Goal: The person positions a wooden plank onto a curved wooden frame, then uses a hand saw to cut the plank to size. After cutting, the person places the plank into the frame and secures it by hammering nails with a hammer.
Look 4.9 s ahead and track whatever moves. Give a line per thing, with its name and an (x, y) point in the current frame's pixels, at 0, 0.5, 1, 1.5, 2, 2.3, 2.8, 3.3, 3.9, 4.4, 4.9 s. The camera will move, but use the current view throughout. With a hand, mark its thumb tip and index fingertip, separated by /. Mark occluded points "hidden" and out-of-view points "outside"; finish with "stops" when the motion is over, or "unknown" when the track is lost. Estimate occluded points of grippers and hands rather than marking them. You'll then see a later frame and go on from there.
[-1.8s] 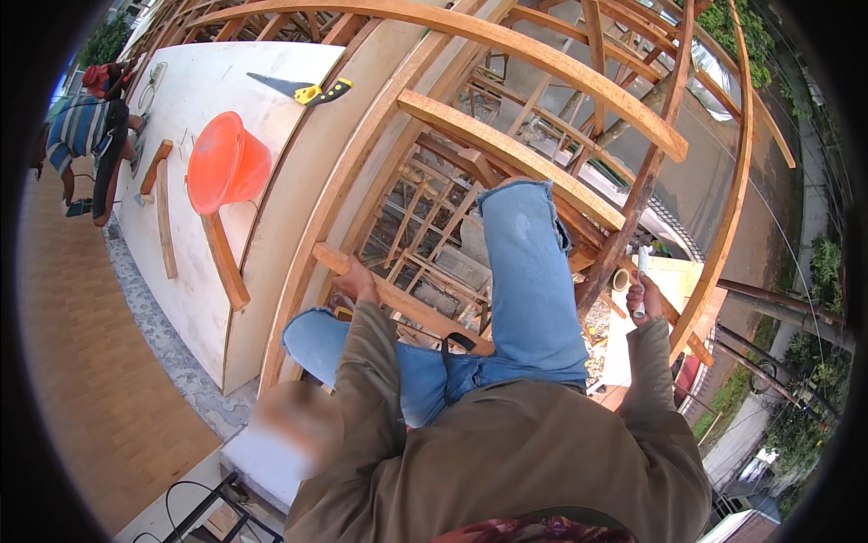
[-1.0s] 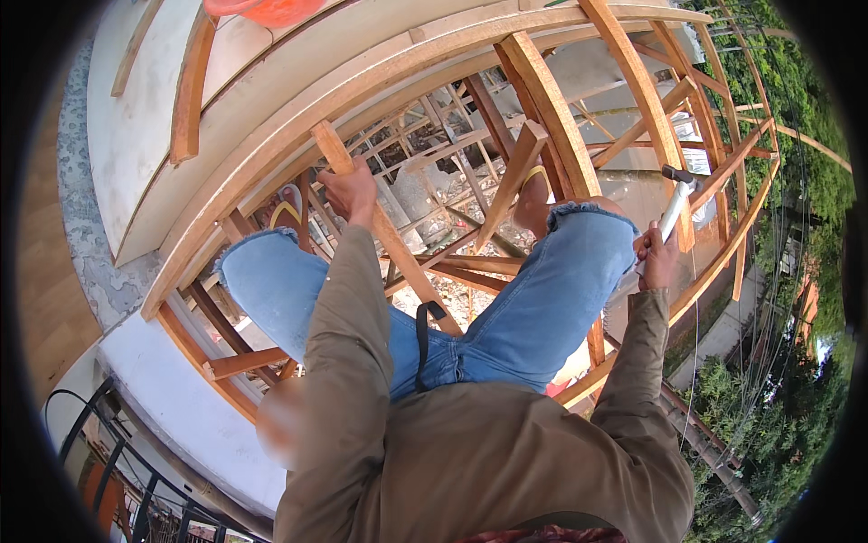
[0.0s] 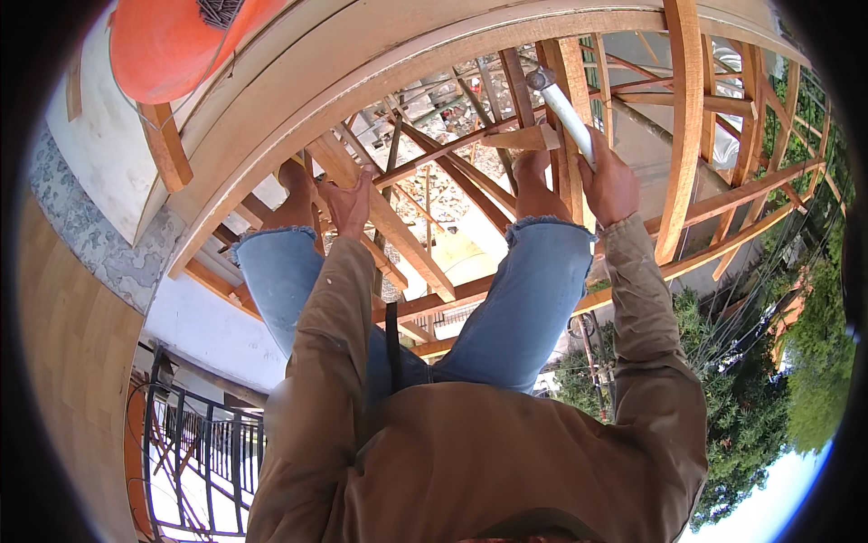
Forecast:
hammer with white handle: (566, 117) (604, 248) (553, 262) (548, 261) (532, 262) (529, 227) (554, 124) (544, 114) (540, 123) (528, 167) (541, 144)
short light wooden plank: (575, 95) (575, 95) (575, 95) (575, 95) (575, 95) (575, 95) (575, 95) (575, 95) (554, 150) (560, 148) (564, 148)
left hand: (357, 167)/(331, 174) (315, 231)/(320, 256) outside (395, 59)/(403, 61) (450, 138)/(451, 129) (372, 215)/(372, 207) (335, 232)/(339, 229) (452, 109)/(434, 126) (539, 41)/(515, 52) (543, 51)/(521, 58) (549, 55)/(528, 58)
right hand: (576, 159)/(589, 129) (584, 271)/(585, 276) (536, 289)/(541, 292) (530, 288)/(535, 290) (518, 288)/(522, 288) (518, 256)/(530, 246) (531, 148)/(547, 147) (525, 147)/(536, 150) (525, 152)/(532, 153) (535, 204)/(542, 186) (555, 183)/(561, 154)

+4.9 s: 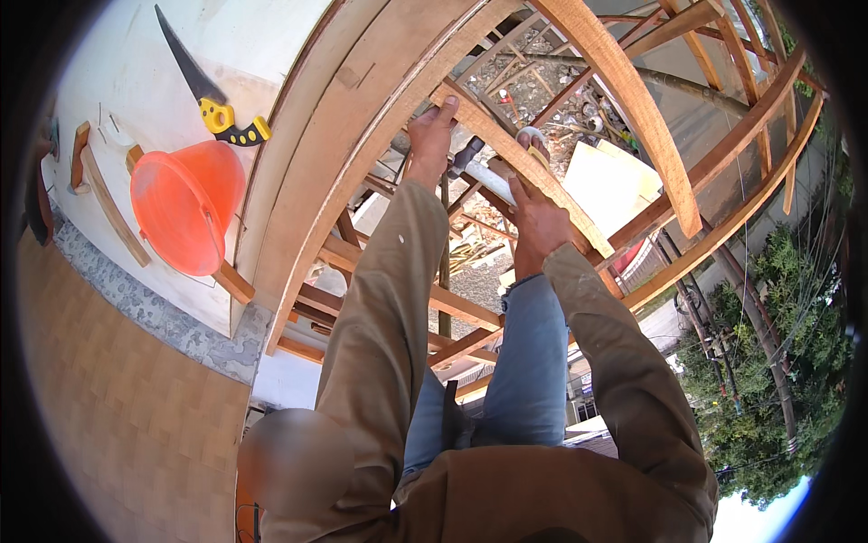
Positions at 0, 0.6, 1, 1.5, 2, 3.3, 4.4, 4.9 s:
hammer with white handle: (491, 181) (495, 200) (497, 185) (480, 245) (513, 187) (526, 163) (526, 166) (523, 160)
long steel nail: hidden hidden hidden hidden hidden (399, 142) (411, 46) (409, 46)
short light wooden plank: (529, 166) (525, 169) (525, 167) (543, 174) (538, 174) (383, 175) stops
left hand: (456, 98)/(452, 105) (462, 92)/(464, 100) (464, 91)/(461, 99) (447, 93)/(436, 102) (455, 92)/(450, 98) (397, 139)/(403, 133) (412, 55)/(421, 55) (414, 55)/(420, 57)
right hand: (519, 210)/(514, 181) (517, 229)/(519, 200) (509, 221)/(517, 191) (485, 276)/(496, 250) (512, 209)/(521, 212) (522, 188)/(533, 202) (525, 191)/(543, 205) (526, 188)/(543, 204)

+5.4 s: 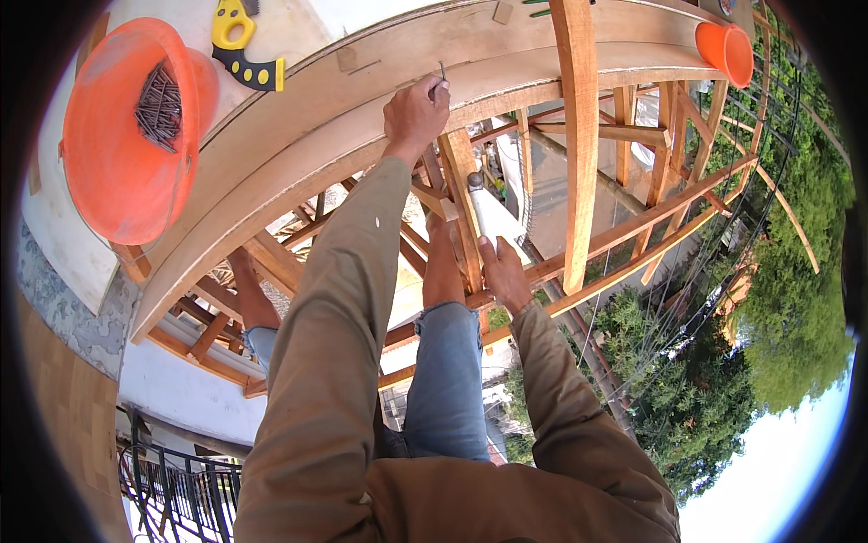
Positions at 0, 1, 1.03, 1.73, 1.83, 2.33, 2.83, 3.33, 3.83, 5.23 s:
hammer with white handle: (481, 212) (475, 30) (477, 27) (476, 20) (465, 55) (529, 109) (527, 190) (520, 202) (509, 208) outside
short light wooden plank: (464, 197) (464, 197) (464, 197) (464, 197) (464, 197) (464, 197) (478, 233) (478, 230) (474, 230) (461, 208)
left hand: (445, 87)/(442, 90) (449, 92)/(445, 94) (448, 92)/(445, 94) (449, 89)/(445, 91) (450, 90)/(446, 94) (466, 159)/(442, 145) (480, 156)/(451, 146) (480, 157)/(446, 143) (490, 158)/(428, 141) (481, 156)/(442, 140)
right hand: (482, 239)/(488, 249) (488, 67)/(488, 35) (488, 61)/(491, 28) (477, 50)/(481, 17) (476, 62)/(477, 35) (532, 159)/(547, 115) (524, 234)/(542, 194) (517, 244)/(534, 207) (508, 250)/(526, 213) (482, 7)/outside

